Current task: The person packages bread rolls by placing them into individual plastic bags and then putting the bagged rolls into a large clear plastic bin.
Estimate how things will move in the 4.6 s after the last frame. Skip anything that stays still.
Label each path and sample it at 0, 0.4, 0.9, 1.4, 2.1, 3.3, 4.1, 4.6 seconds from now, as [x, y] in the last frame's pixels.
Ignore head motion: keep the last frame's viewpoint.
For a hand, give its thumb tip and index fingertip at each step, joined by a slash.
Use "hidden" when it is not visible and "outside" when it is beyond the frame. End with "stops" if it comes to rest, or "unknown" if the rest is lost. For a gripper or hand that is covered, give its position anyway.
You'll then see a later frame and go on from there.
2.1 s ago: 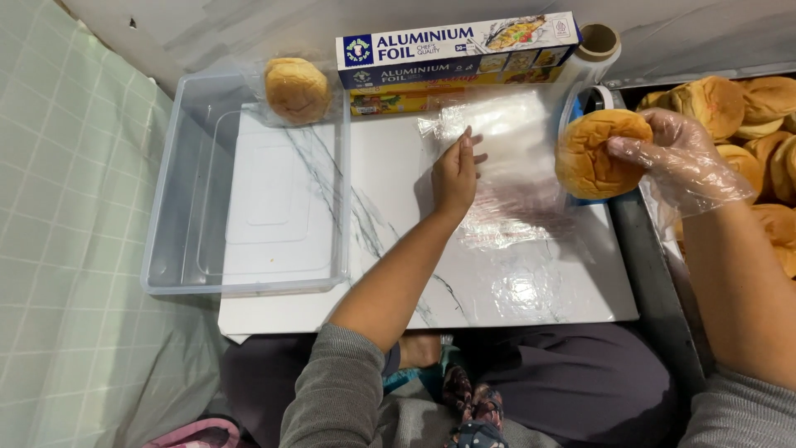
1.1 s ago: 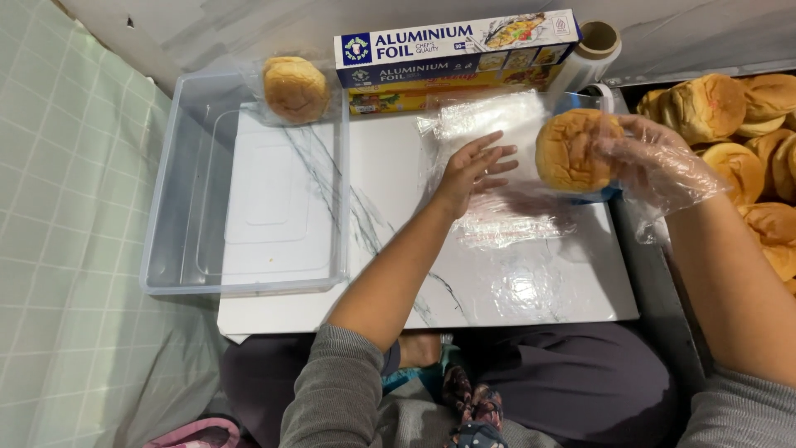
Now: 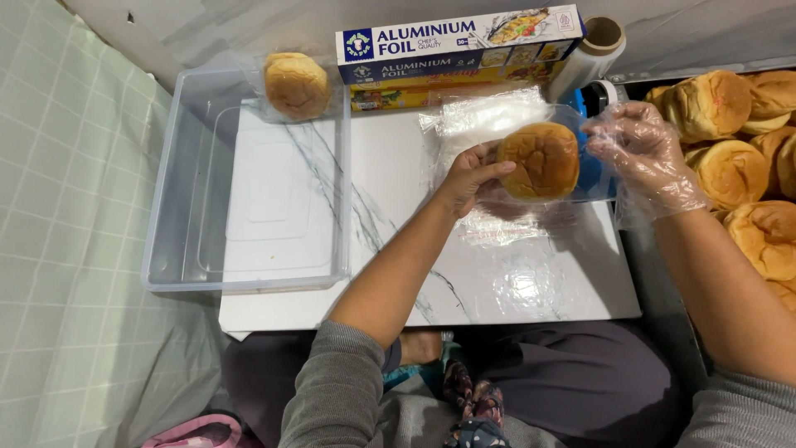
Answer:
golden bread roll: [539, 162] [534, 157] [529, 151] [529, 152] [549, 157] [522, 157] [496, 129] [520, 145]
clear plastic bag: [553, 157] [553, 152] [548, 147] [550, 147] [566, 159] [541, 157] [523, 117] [547, 132]
left hand: [511, 166]/[509, 141] [505, 161]/[502, 134] [501, 160]/[496, 129] [500, 159]/[497, 130] [516, 181]/[518, 140] [515, 179]/[513, 145] [502, 149]/[493, 131] [527, 170]/[525, 146]
right hand: [593, 147]/[598, 126] [579, 179]/[565, 157] [569, 179]/[565, 157] [596, 142]/[598, 135] [571, 162]/[576, 150] [565, 160]/[561, 155] [578, 156]/[570, 127] [539, 158]/[548, 136]

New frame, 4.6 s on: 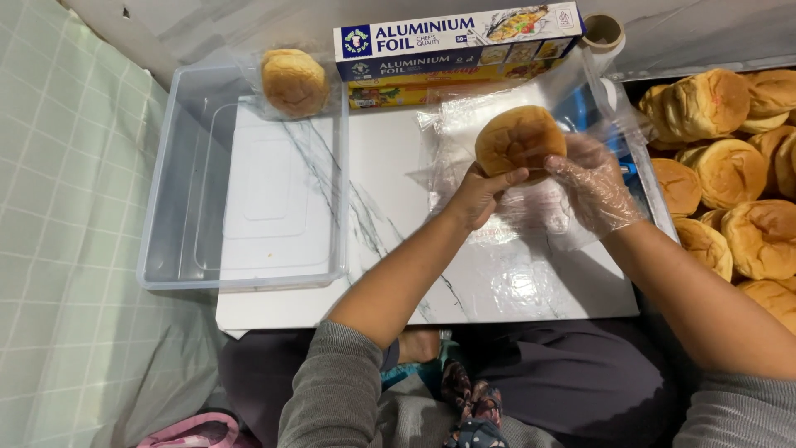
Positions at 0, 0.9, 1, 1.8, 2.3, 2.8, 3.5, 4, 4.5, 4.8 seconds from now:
golden bread roll: [520, 144] [512, 172] [514, 171] [517, 160] [519, 155] [518, 165] [503, 158] [515, 138] [504, 148] [506, 161]
clear plastic bag: [547, 131] [518, 154] [519, 154] [522, 148] [523, 145] [522, 150] [512, 145] [519, 133] [512, 145] [508, 156]
left hand: [527, 169]/[524, 145] [490, 125]/[506, 130] [490, 125]/[506, 130] [485, 133]/[490, 133] [485, 130]/[496, 129] [480, 122]/[492, 141] [475, 121]/[490, 129] [475, 121]/[489, 122] [479, 126]/[473, 140] [469, 140]/[458, 158]
right hand: [539, 157]/[548, 135] [540, 161]/[541, 144] [548, 153]/[549, 142] [579, 136]/[563, 138] [579, 137]/[570, 144] [577, 139]/[580, 132] [562, 151]/[571, 139] [586, 135]/[582, 141] [561, 141]/[563, 159] [552, 157]/[561, 179]

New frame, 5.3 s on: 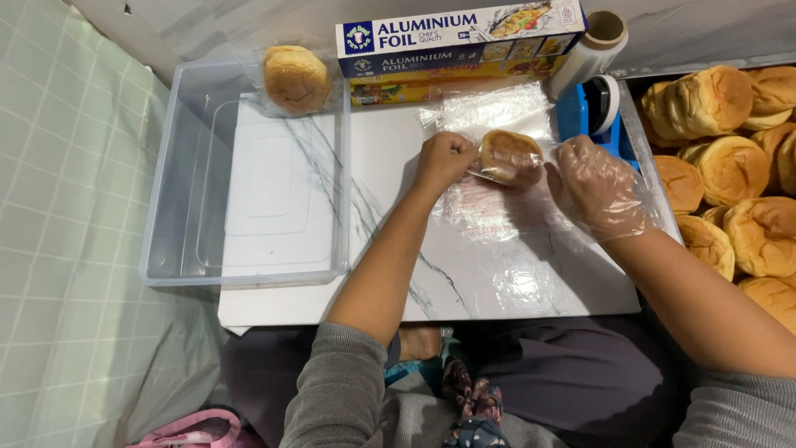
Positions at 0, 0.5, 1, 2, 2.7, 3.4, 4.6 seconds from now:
golden bread roll: [510, 158] [515, 156] [537, 149] [505, 159] [482, 121] [175, 71] [233, 87]
clear plastic bag: [511, 158] [513, 156] [537, 148] [505, 159] [484, 120] [179, 71] [236, 88]
left hand: [476, 154]/[468, 167] [501, 149]/[494, 162] [530, 170]/[509, 123] [511, 150]/[507, 138] [478, 114]/[479, 109] [183, 93]/[173, 69] [214, 99]/[227, 85]
right hand: [546, 172]/[562, 167] [512, 183]/[524, 145] [537, 160]/[547, 150] [518, 197]/[517, 189] [501, 210]/[503, 189] [506, 212]/[499, 195] [510, 212]/[502, 191]

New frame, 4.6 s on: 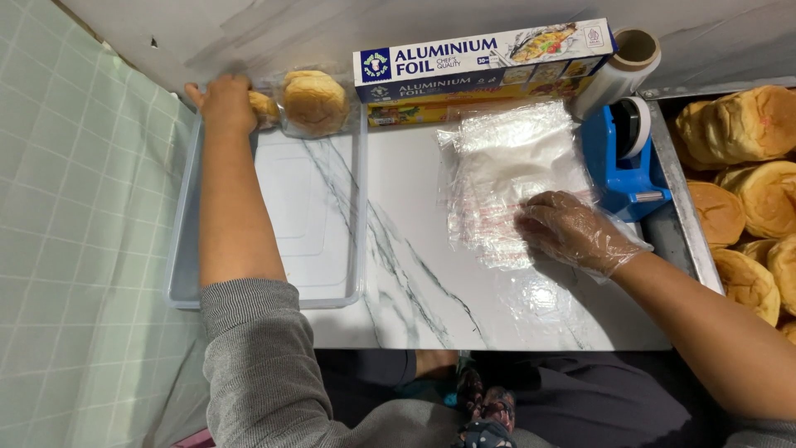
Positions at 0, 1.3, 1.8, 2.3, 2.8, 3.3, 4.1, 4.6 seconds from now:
left hand: [235, 119]/[247, 104] [397, 213]/[401, 159] [518, 221]/[528, 176] [524, 228]/[528, 191] [525, 222]/[528, 195] [519, 204]/[527, 197] [517, 201]/[520, 183] [512, 206]/[524, 203]
right hand: [528, 236]/[520, 213] [529, 232]/[523, 210] [540, 225]/[534, 194] [540, 210]/[537, 199] [546, 206]/[547, 200] [544, 202]/[543, 194] [548, 195]/[546, 189] [549, 199]/[549, 186]

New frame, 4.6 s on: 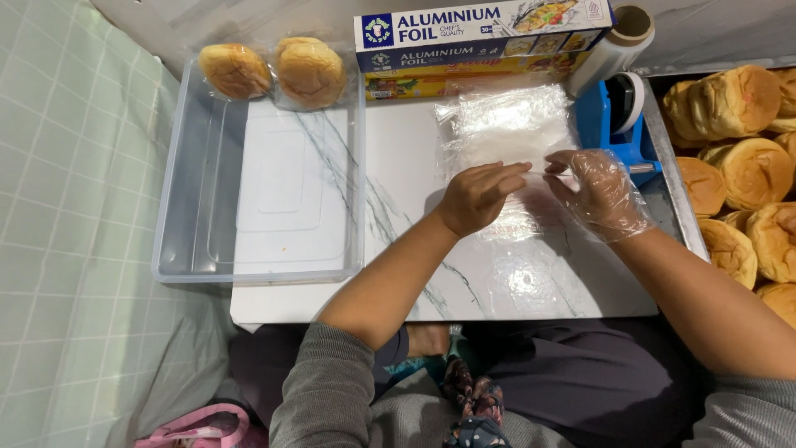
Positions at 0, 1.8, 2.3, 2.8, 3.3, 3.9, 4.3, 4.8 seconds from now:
golden bread roll: hidden hidden hidden [748, 150] [539, 189] [547, 154] [549, 144] [537, 151]
clear plastic bag: [515, 147] [518, 146] [519, 147] [520, 147] [522, 143] [534, 132] [539, 133] [539, 142]
left hand: [513, 181]/[526, 177] [480, 171]/[512, 151] [480, 172]/[512, 150] [484, 175]/[514, 152] [485, 174]/[512, 147] [513, 196]/[554, 164] [538, 227]/[587, 195] [545, 240]/[600, 218]

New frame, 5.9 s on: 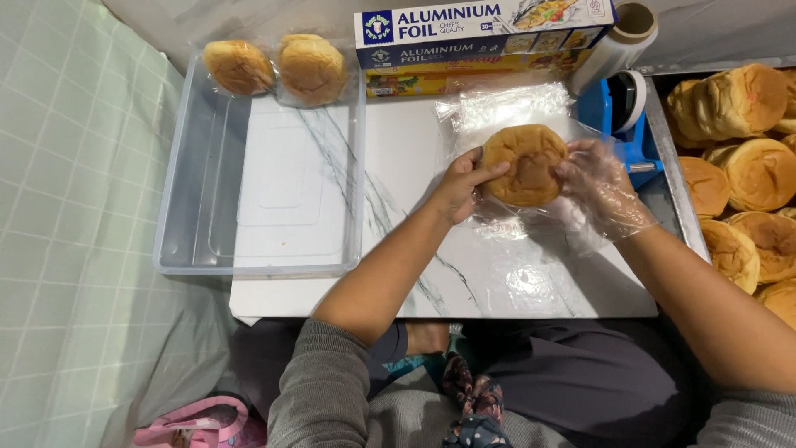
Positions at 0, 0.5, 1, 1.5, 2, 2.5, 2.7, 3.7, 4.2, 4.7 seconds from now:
golden bread roll: [524, 165] [521, 159] [516, 154] [491, 132] [493, 134] [516, 155] [526, 158] [531, 183] stops
clear plastic bag: [545, 168] [544, 164] [541, 159] [515, 125] [518, 119] [545, 140] [547, 137] [537, 166] stops
left hand: [507, 165]/[502, 152] [516, 180]/[508, 148] [514, 177]/[499, 144] [493, 152]/[485, 135] [505, 153]/[487, 135] [528, 180]/[512, 157] [522, 168]/[508, 152] [493, 140]/[515, 146] stops
right hand: [559, 157]/[562, 138] [556, 182]/[561, 144] [577, 153]/[566, 139] [577, 160]/[583, 156] [572, 168]/[560, 142] [541, 174]/[544, 155] [551, 164]/[557, 149] [568, 155]/[558, 146] [579, 149]/[570, 144] [582, 154]/[578, 150]

